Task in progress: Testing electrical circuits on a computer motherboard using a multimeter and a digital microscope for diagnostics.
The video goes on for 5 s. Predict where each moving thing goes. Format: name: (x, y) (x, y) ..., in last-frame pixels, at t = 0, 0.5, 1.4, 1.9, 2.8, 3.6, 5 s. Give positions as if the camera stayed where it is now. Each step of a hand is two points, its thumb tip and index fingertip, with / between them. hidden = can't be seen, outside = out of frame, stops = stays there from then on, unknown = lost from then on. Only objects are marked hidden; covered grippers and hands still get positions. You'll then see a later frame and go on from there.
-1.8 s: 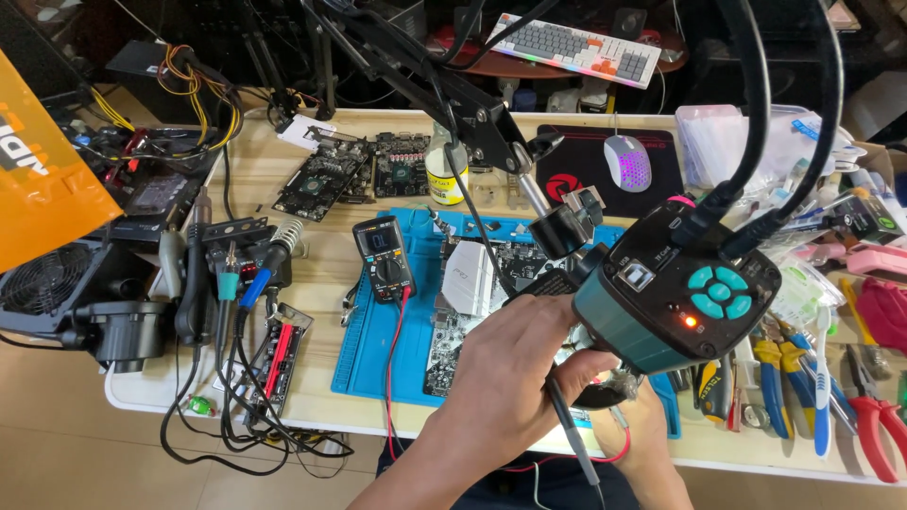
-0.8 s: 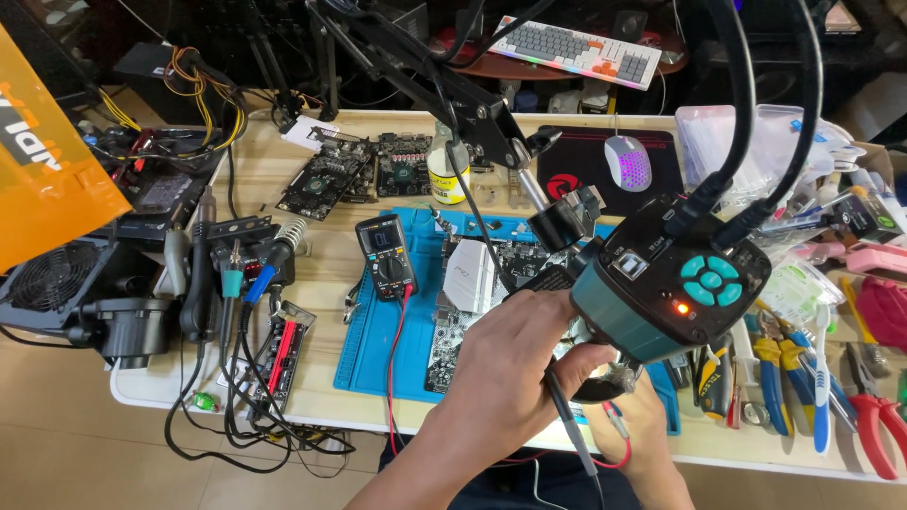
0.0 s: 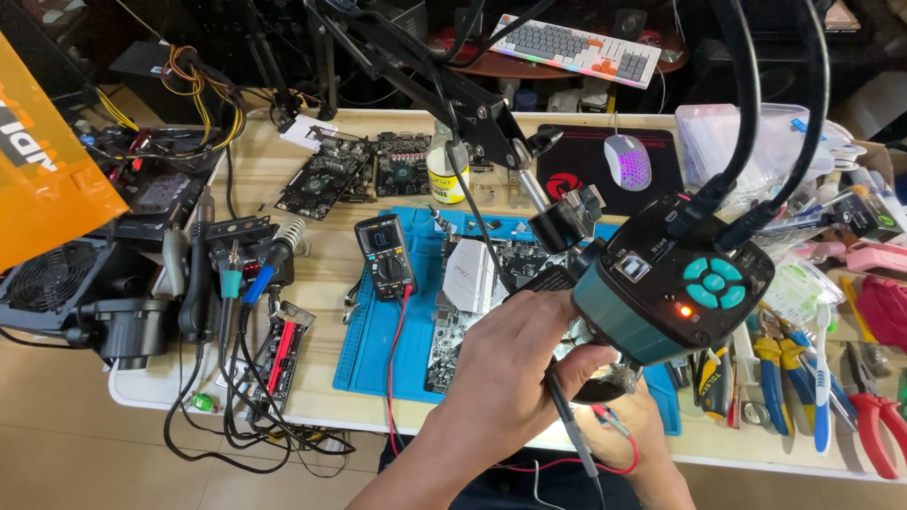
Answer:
black multimeter probe: (570, 421) (569, 421) (569, 427) (570, 426) (571, 427) (520, 444) (448, 394)
left hand: (604, 349)/(594, 299) (603, 349)/(593, 301) (604, 353)/(593, 303) (606, 352)/(594, 304) (606, 354)/(594, 305) (570, 360)/(561, 301) (473, 384)/(432, 335)
right hand: (586, 387)/(583, 368) (585, 387)/(581, 368) (583, 391)/(578, 369) (582, 390)/(576, 369) (582, 392)/(573, 370) (582, 394)/(572, 369) (583, 404)/(577, 387)

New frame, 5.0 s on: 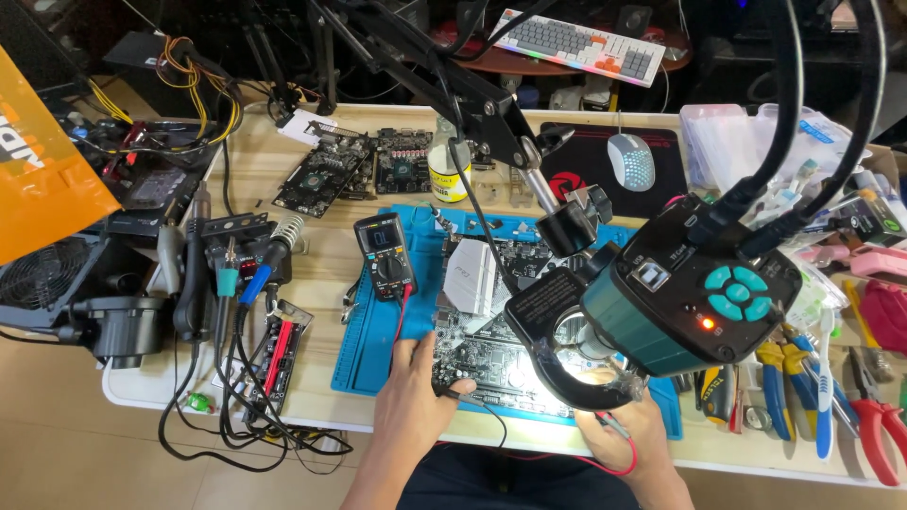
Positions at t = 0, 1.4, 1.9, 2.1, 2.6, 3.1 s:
black multimeter probe: (448, 392) (445, 372) (437, 360) (437, 358) (438, 347) (440, 344)
red multimeter probe: (609, 419) (619, 425) (633, 403) (625, 395) (635, 355) (633, 358)
motherboard with silver heatsink: (522, 326) (524, 326) (521, 330) (520, 335) (520, 341) (521, 347)
left hand: (474, 383)/(432, 333) (448, 376)/(434, 335) (447, 366)/(431, 334) stops
right hand: (584, 404)/(578, 387) (599, 400)/(601, 415) (619, 379)/(611, 360) (618, 383)/(612, 346) (624, 345)/(620, 329) (626, 342)/(619, 327)

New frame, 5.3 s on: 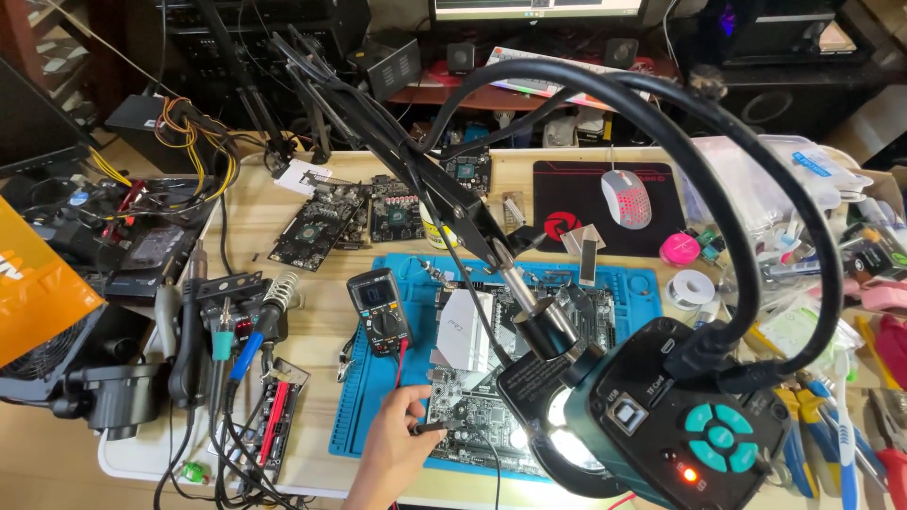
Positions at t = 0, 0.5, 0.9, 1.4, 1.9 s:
teal and black digital microscope: (666, 422) (666, 422) (666, 422) (666, 422) (669, 402)
black multimeter probe: (437, 426) (444, 415) outside outside (568, 494)
left hand: (441, 431)/(430, 393) (448, 424)/(434, 390) (433, 455)/(454, 439) (616, 479)/(536, 458) (620, 449)/(601, 389)

